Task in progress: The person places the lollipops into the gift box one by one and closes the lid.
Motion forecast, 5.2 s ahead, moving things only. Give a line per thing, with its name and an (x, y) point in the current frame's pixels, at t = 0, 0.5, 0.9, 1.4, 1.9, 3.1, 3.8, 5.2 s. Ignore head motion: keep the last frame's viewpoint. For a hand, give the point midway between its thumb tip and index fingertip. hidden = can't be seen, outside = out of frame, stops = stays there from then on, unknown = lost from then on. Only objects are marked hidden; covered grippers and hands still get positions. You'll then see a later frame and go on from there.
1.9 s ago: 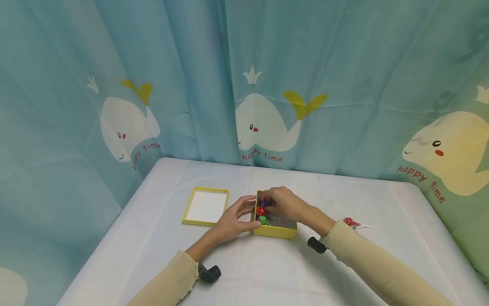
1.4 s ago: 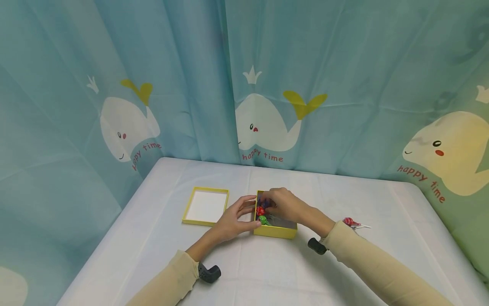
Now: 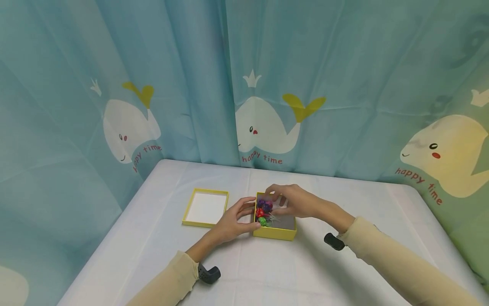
red lollipop: (348, 223) (348, 223) (348, 223) (348, 223) (348, 223) (347, 223) (346, 223) (329, 179)
right hand: (269, 205) (286, 201) (305, 202) (330, 208) (342, 217) (345, 227) (345, 228) (328, 183)

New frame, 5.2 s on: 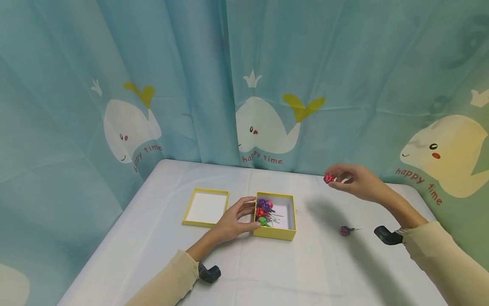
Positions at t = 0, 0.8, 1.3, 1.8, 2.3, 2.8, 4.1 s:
red lollipop: (329, 178) (305, 173) (292, 178) (276, 188) (266, 197) (264, 198) (265, 201)
right hand: (328, 182) (304, 177) (291, 181) (275, 192) (265, 200) stops

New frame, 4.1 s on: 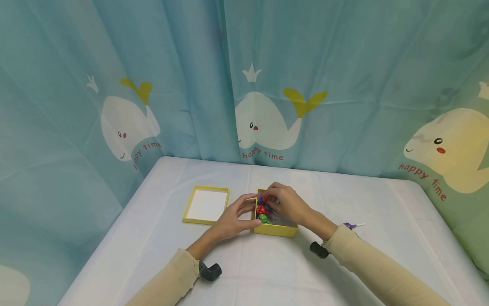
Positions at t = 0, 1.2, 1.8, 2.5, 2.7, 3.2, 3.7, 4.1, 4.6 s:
purple and red lollipop: (348, 225) (348, 225) (348, 225) (348, 225) (348, 225) (347, 228) (346, 228) (346, 228) (336, 215)
right hand: (264, 201) (303, 200) (332, 210) (347, 227) (348, 228) (346, 230) (345, 230) (344, 232) (335, 219)

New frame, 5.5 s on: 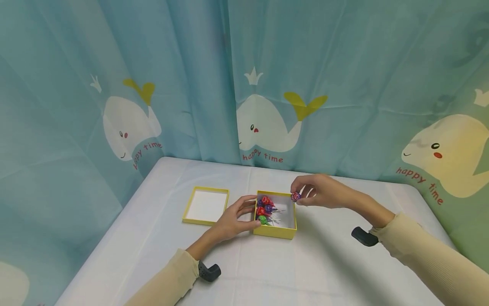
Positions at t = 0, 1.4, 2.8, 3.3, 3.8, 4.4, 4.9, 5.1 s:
purple and red lollipop: (296, 196) (267, 212) (268, 218) (269, 219) stops
left hand: (258, 210) (258, 210) (258, 210) (259, 210) (258, 210) (258, 209) (251, 201) (248, 199)
right hand: (294, 200) (266, 216) (268, 221) (268, 222) (268, 222) (270, 216) (270, 204) (267, 203)

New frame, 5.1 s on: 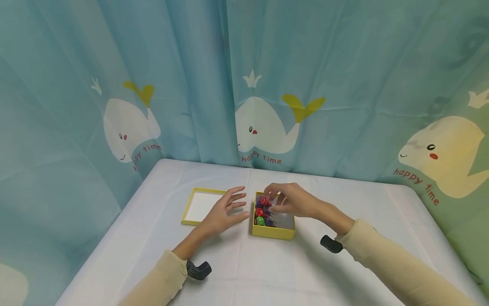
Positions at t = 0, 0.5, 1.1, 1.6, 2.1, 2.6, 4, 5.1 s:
yellow box lid: (204, 207) (204, 207) (204, 207) (204, 207) (204, 207) (205, 208) (225, 183) (226, 179)
left hand: (247, 200) (223, 197) (194, 190) (190, 192) (191, 197) (193, 199) (206, 178) (205, 177)
right hand: (266, 204) (246, 198) (219, 196) (219, 199) (220, 202) (220, 204) (241, 174) (242, 179)

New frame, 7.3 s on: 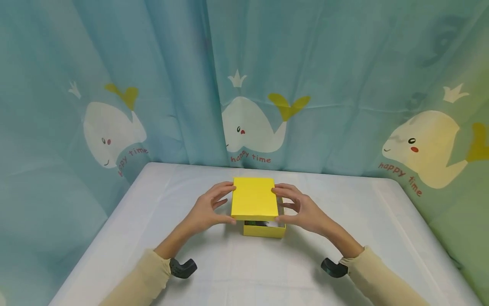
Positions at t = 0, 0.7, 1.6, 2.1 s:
yellow box lid: (254, 198) (266, 206) (265, 211) (264, 211)
left hand: (235, 204) (249, 212) (248, 216) (248, 216)
right hand: (273, 206) (284, 214) (282, 218) unknown

